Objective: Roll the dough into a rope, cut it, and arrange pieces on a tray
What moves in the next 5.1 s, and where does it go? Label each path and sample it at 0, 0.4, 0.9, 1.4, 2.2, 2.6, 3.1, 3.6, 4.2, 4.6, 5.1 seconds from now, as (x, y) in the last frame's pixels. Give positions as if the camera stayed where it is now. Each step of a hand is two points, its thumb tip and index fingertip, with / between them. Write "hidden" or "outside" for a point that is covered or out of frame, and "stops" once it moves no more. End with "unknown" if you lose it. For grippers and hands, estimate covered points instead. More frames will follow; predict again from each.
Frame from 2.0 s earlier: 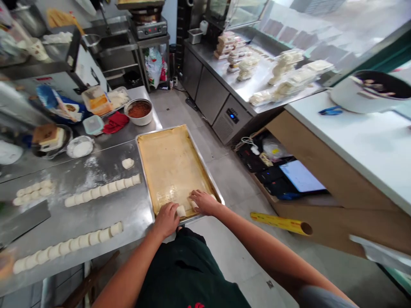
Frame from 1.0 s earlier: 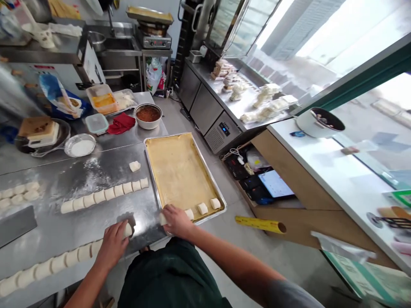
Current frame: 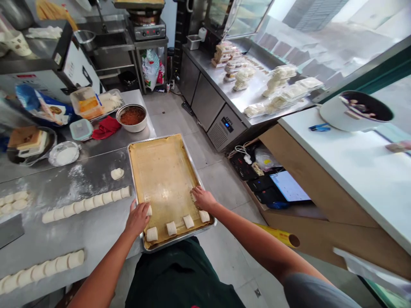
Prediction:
dough piece: (76, 258) (76, 255) (76, 250) (160, 209) (181, 201) (183, 198) stops
dough piece: (62, 264) (62, 264) (67, 254) (128, 230) (167, 203) stops
dough piece: (50, 268) (50, 268) (50, 268) (50, 268) (50, 268) (50, 268) (51, 260) (86, 245) (185, 177) (189, 176) (190, 175)
dough piece: (38, 272) (38, 272) (38, 272) (38, 272) (38, 272) (38, 272) (44, 262) (59, 249) (146, 187) stops
left hand: (149, 213)/(155, 204) (79, 251)/(86, 237) (54, 266)/(66, 247) (120, 237)/(123, 223) (168, 209)/(171, 197) (76, 252)/(79, 239) (24, 279)/(35, 256) (53, 256)/(55, 239) (145, 189)/(148, 180) (145, 190)/(149, 181) (127, 204)/(128, 192)
right hand: (199, 199)/(194, 195) (136, 229)/(135, 221) (69, 266)/(70, 251) (158, 220)/(154, 207) (185, 205)/(181, 197) (132, 226)/(127, 218) (42, 277)/(42, 257) (76, 256)/(76, 242) (189, 181)/(185, 175) (192, 178)/(188, 174) (174, 181)/(174, 172)

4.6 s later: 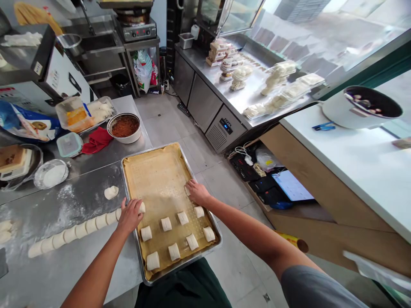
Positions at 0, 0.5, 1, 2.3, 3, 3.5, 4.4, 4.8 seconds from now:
dough piece: outside outside outside (171, 195) stops
dough piece: outside outside outside (161, 199) stops
dough piece: (119, 214) (119, 214) (119, 214) (119, 214) (119, 214) (116, 213) (180, 173) (179, 172)
dough piece: (111, 217) (111, 217) (111, 217) (111, 217) (111, 217) (107, 217) (137, 186) (135, 186)
left hand: (139, 212)/(143, 201) (119, 233)/(120, 219) outside (160, 205)/(162, 195) (114, 253)/(117, 243) (107, 223)/(112, 208) (135, 190)/(139, 181) (136, 192)/(138, 182)
right hand: (190, 194)/(186, 189) (171, 201)/(171, 190) outside (176, 201)/(171, 193) (189, 210)/(187, 204) (112, 215)/(111, 210) (182, 178)/(178, 172) (182, 174)/(179, 171)

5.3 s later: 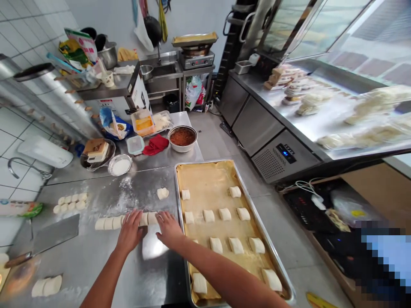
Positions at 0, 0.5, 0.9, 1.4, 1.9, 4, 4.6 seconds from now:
dough piece: (153, 218) (169, 220) (215, 195) (215, 196) (220, 192) stops
dough piece: (144, 219) (149, 219) (203, 197) (203, 196) (205, 194) stops
dough piece: (132, 221) (132, 221) (132, 221) (132, 221) (132, 221) (232, 168) (219, 168)
left hand: (139, 227)/(143, 212) (150, 223)/(154, 210) (207, 202)/(211, 191) (210, 202)/(211, 190) (110, 229)/(113, 215) (178, 257)/(185, 240) (105, 227)/(115, 213)
right hand: (159, 231)/(156, 215) (172, 227)/(169, 213) (223, 202)/(218, 191) (225, 200)/(220, 191) (140, 232)/(139, 214) (232, 170)/(228, 166) (122, 230)/(122, 212)

